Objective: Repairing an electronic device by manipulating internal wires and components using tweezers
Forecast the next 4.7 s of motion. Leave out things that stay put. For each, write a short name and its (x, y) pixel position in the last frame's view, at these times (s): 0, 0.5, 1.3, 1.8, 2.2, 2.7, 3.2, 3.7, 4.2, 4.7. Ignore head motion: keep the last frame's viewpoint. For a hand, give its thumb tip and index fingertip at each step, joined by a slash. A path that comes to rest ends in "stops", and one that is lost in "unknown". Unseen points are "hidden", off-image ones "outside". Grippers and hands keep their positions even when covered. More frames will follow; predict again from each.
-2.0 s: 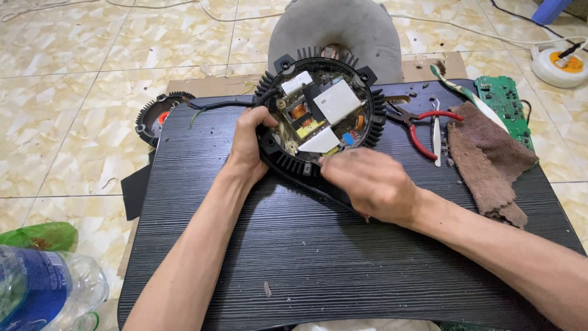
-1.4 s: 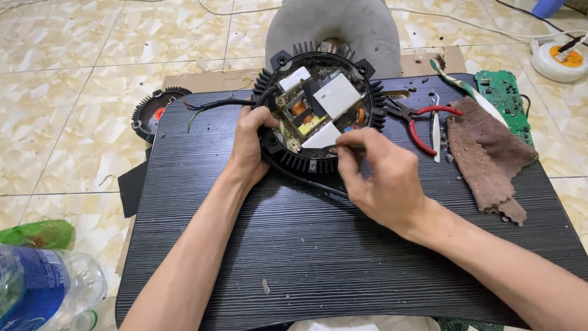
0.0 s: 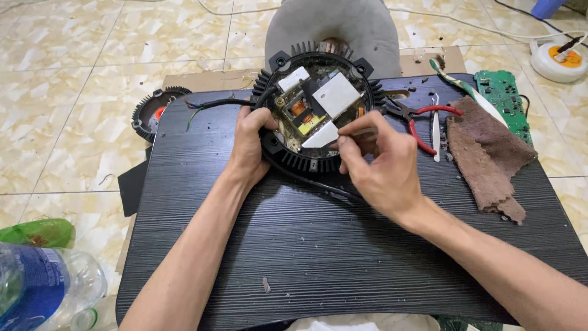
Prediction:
metal tweezers: (358, 134) (352, 136) (349, 146) (355, 141) (363, 139) (344, 135) (362, 141) (358, 146) (355, 151) (363, 153)
right hand: (343, 141)/(340, 135) (339, 134)/(355, 164) (355, 165)/(333, 138) (338, 157)/(335, 143) (342, 140)/(347, 145) (334, 135)/(334, 136) (344, 152)/(344, 131) (341, 153)/(330, 150) (335, 148)/(326, 147) (342, 148)/(333, 150)

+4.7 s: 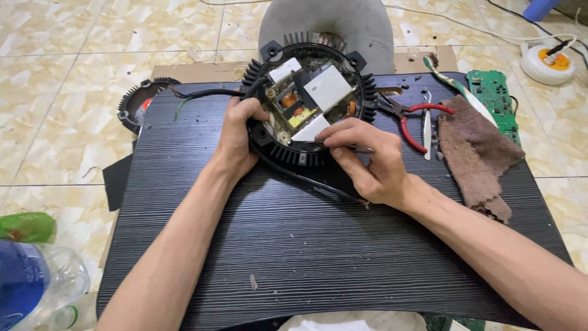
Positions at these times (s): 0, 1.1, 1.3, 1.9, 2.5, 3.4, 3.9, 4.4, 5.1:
metal tweezers: (354, 149) hidden hidden hidden (326, 141) (335, 134) (341, 123) (346, 127) (321, 152)
right hand: (332, 143)/(324, 145) (340, 150)/(331, 153) (335, 160)/(323, 164) (324, 144)/(313, 145) (329, 141)/(327, 138) (346, 127)/(342, 128) (338, 118)/(332, 119) (343, 120)/(340, 119) (334, 154)/(324, 158)

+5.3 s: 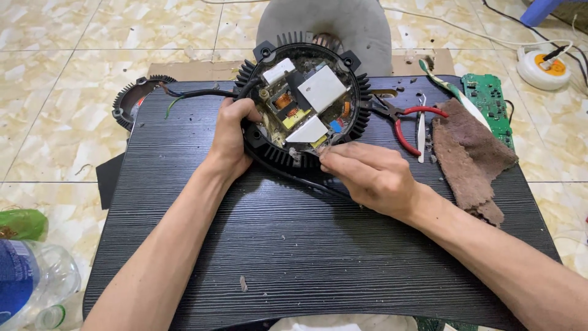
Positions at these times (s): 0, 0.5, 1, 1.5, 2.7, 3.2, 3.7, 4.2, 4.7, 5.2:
metal tweezers: (316, 154) (338, 134) (317, 148) (324, 143) (336, 122) (301, 148) (330, 121) (335, 115) (319, 143) (351, 131)
right hand: (329, 162)/(321, 161) (343, 129)/(336, 131) (326, 147)/(318, 147) (335, 137)/(331, 138) (325, 118)/(325, 120) (311, 143)/(307, 145) (321, 119)/(319, 124) (332, 106)/(331, 107) (322, 140)/(319, 136) (348, 125)/(343, 124)

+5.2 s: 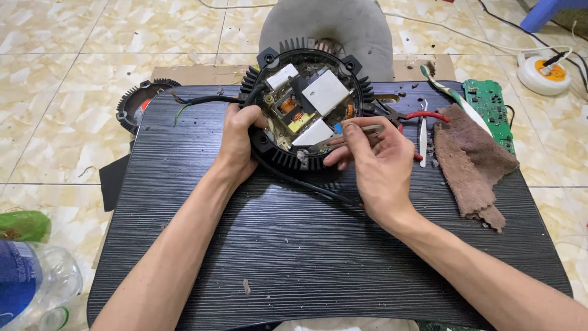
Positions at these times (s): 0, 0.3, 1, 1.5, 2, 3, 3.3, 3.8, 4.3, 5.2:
metal tweezers: (353, 134) (321, 140) (320, 155) (326, 146) (328, 145) (341, 133) (344, 130) (321, 146) (352, 129) (348, 121)
right hand: (349, 128)/(345, 128) (326, 137)/(321, 133) (334, 163)/(328, 165) (333, 141)/(329, 141) (337, 142)/(332, 142) (332, 134)/(325, 135) (332, 131)/(325, 133) (330, 150)/(322, 152) (336, 131)/(329, 129) (336, 123)/(334, 122)

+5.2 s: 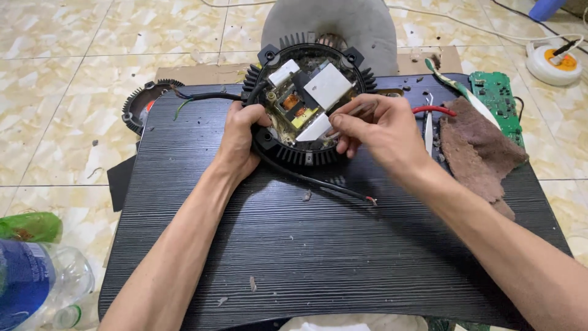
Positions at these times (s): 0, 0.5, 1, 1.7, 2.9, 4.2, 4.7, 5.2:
metal tweezers: (349, 118) (347, 132) (337, 138) (323, 148) (334, 141) (349, 149) (351, 143) (358, 139)
right hand: (337, 120)/(335, 119) (348, 138)/(340, 132) (326, 147)/(313, 154) (331, 146)/(326, 147) (325, 139)/(325, 140) (347, 153)/(334, 143) (344, 150)/(334, 144) (350, 146)/(336, 139)

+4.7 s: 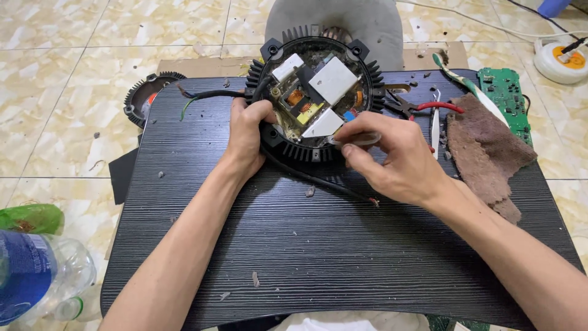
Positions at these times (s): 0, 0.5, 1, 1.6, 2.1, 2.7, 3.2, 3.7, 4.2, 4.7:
metal tweezers: (355, 140) (363, 136) (321, 142) (317, 152) (313, 150) (314, 150) (313, 150) (312, 147) (309, 144) (360, 118)
right hand: (348, 147)/(337, 141) (354, 143)/(340, 136) (343, 147)/(330, 150) (343, 169)/(323, 165) (352, 176)/(320, 162) (350, 176)/(319, 162) (341, 178)/(317, 165) (344, 174)/(312, 156) (327, 145)/(316, 146) (346, 127)/(338, 124)

